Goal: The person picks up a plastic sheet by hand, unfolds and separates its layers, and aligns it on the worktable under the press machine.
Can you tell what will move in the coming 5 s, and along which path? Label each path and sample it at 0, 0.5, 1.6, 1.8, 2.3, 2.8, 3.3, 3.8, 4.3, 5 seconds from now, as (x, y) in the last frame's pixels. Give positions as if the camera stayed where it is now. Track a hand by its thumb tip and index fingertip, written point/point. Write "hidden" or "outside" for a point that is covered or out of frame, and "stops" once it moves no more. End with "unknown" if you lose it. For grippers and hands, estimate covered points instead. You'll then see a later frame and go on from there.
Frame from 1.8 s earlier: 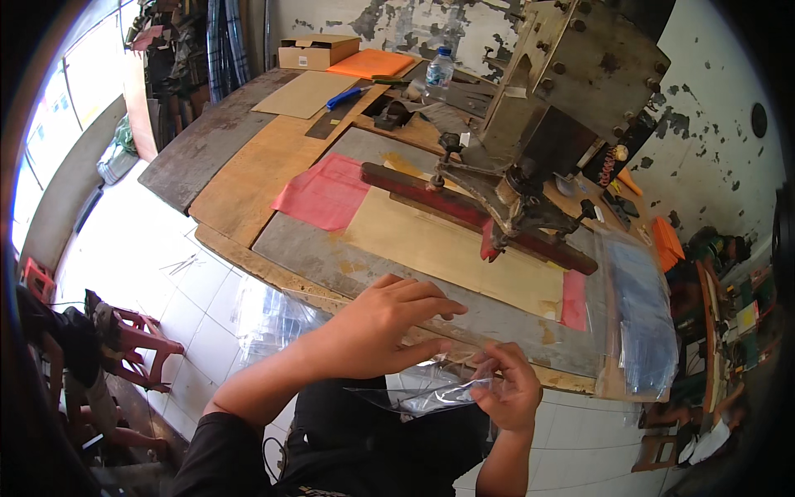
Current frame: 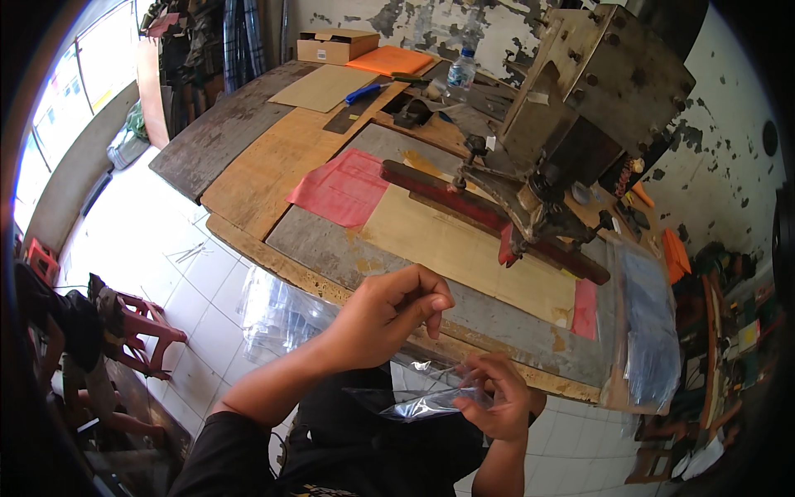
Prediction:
clear plastic sheet: (432, 383) (414, 364) (409, 359) (390, 361) (386, 354) (387, 346) (388, 342) (339, 328) (334, 327) (396, 337)
left hand: (441, 300)/(438, 302) (371, 267)/(371, 267) (344, 393)/(362, 367) (422, 411)/(433, 375) (410, 401)/(409, 385) (399, 379)/(398, 371) (403, 364)/(398, 352) (414, 367)/(412, 359) (412, 368)/(405, 361) (414, 361)/(422, 347)
right hand: (451, 402)/(468, 358) (457, 399)/(471, 358) (476, 370)/(498, 324) (453, 402)/(480, 337) (432, 413)/(458, 352) (430, 406)/(448, 377) (411, 374)/(427, 337) (411, 384)/(423, 347) (399, 391)/(421, 353) (425, 376)/(441, 342)

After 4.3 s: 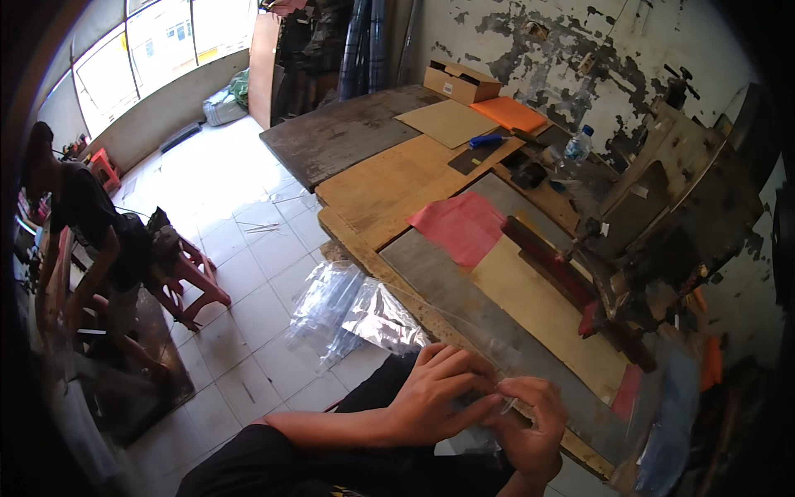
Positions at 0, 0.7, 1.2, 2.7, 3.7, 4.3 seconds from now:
clear plastic sheet: (435, 348) (489, 370) (493, 377) (500, 388) (500, 387) (525, 405)
left hand: (492, 401)/(490, 393) (494, 394)/(510, 384) (489, 393)/(510, 382) (474, 379)/(511, 364) (482, 382)/(501, 362) (493, 333)/(501, 324)
right hand: (474, 418)/(505, 389) (501, 410)/(525, 384) (515, 398)/(528, 383) (536, 396)/(540, 390) (546, 381)/(550, 381) (624, 396)/(619, 393)

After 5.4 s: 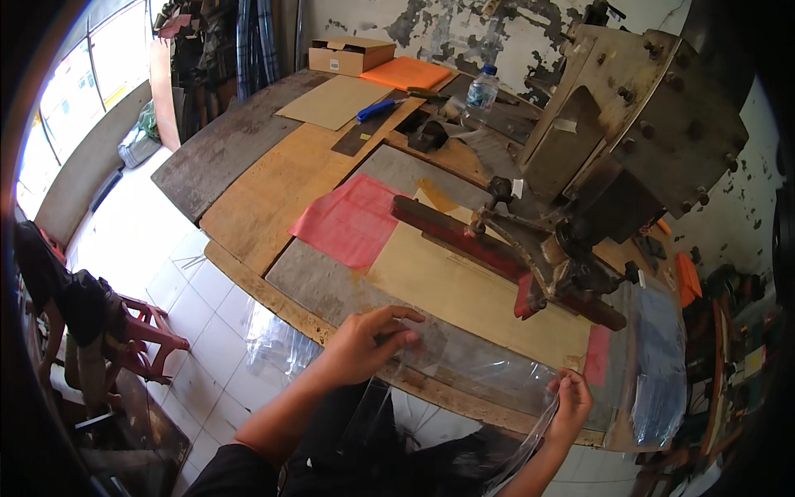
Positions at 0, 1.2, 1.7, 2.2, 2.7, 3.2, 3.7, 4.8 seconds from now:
clear plastic sheet: (460, 398) (457, 411) (452, 410) (442, 408) (440, 409) (448, 412) (458, 414) (454, 418)
left hand: (414, 339)/(417, 318) (396, 317)/(402, 312) (389, 316)/(393, 299) (399, 323)/(405, 303) (399, 322)/(405, 305) (397, 321)/(402, 302) (392, 316)/(394, 296) (399, 324)/(404, 300)
right hand: (565, 377)/(561, 373) (556, 382)/(555, 380) (548, 384)/(554, 373) (550, 388)/(555, 379) (550, 392)/(552, 382) (564, 392)/(566, 388) (575, 382)/(573, 379) (569, 381)/(567, 381)

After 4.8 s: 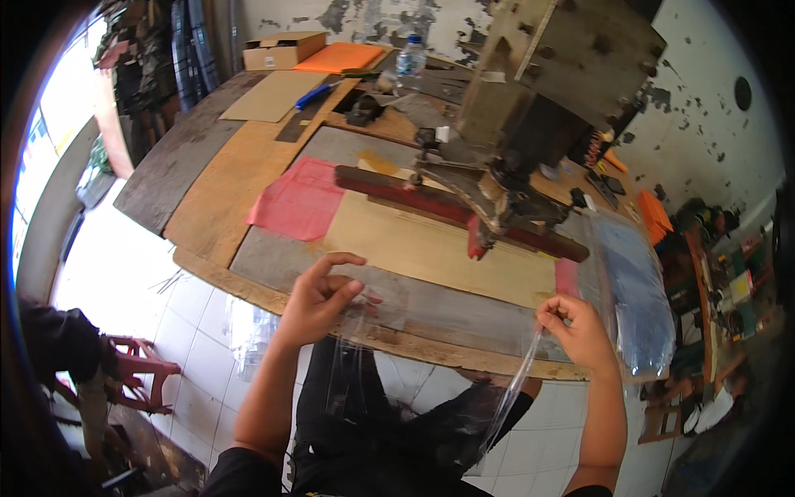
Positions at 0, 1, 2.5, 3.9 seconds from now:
clear plastic sheet: (432, 370) (438, 359) (443, 387) (449, 343)
left hand: (358, 285)/(360, 263) (371, 266)/(373, 266) (367, 323)/(372, 319) (379, 257)/(373, 254)
right hand: (540, 317)/(539, 318) (539, 301)/(537, 301) (566, 348)/(563, 346) (543, 297)/(544, 301)

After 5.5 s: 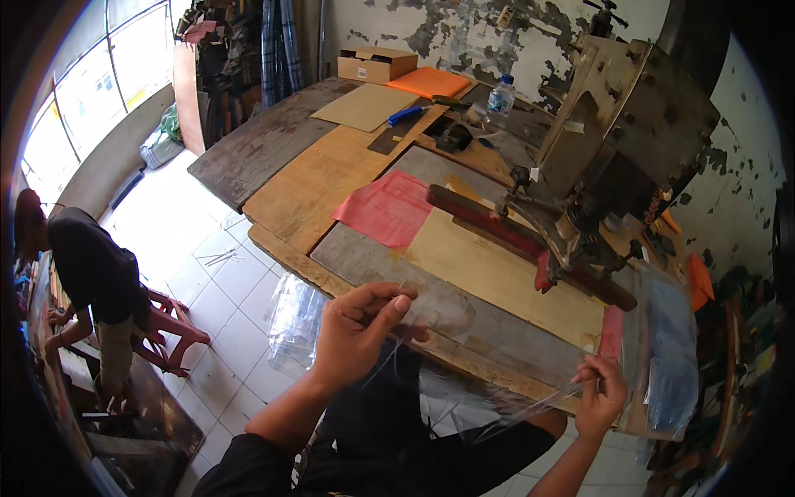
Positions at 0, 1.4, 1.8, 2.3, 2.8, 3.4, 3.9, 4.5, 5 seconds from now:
clear plastic sheet: (466, 379) (470, 373) (472, 374) (472, 375) (472, 374) (479, 376) (477, 374) (474, 374) (494, 378)
left hand: (402, 299)/(409, 298) (405, 292)/(411, 297) (409, 294)/(414, 299) (406, 294)/(412, 299) (402, 287)/(408, 289) (383, 276)/(386, 285) (380, 277)/(383, 284) (386, 277)/(387, 284) (437, 285)/(433, 294)
right hand: (585, 366)/(588, 357) (573, 381)/(578, 383) (579, 378)/(582, 381) (578, 376)/(582, 380) (582, 379)/(583, 382) (576, 378)/(576, 380) (576, 374)/(571, 359) (562, 391)/(559, 390) (586, 365)/(582, 365)

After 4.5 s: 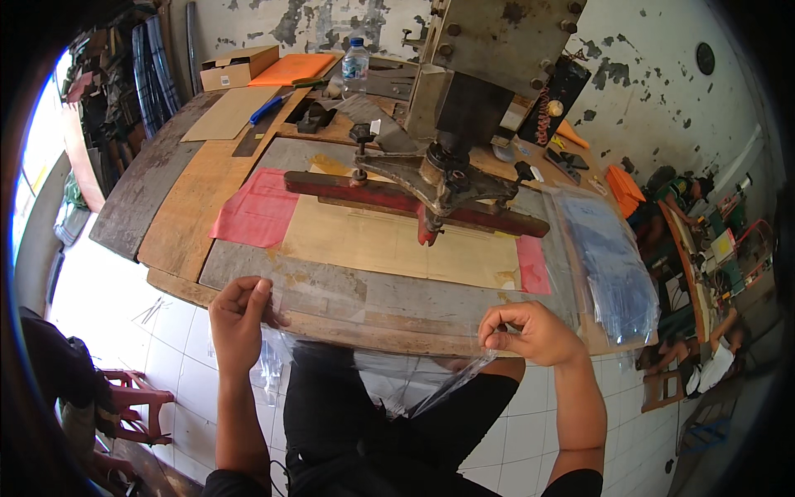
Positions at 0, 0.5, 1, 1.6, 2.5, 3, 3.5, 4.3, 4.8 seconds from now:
clear plastic sheet: (379, 352) (408, 347) (410, 325) (409, 316) (416, 297) (415, 303) (415, 301) (415, 308) (420, 301)
left hand: (262, 281)/(268, 287) (316, 272)/(317, 281) (343, 232)/(336, 234) (338, 245)/(338, 239) (338, 233)/(340, 225) (344, 236)/(346, 227) (345, 238)/(348, 227) (347, 244)/(350, 232) (336, 278)/(339, 262)
right hand: (483, 342)/(482, 341) (507, 304)/(505, 305) (488, 256)/(491, 256) (496, 269)/(490, 261) (495, 257)/(490, 246) (500, 259)/(494, 247) (500, 256)/(497, 249) (503, 261)/(497, 251) (515, 298)/(516, 283)

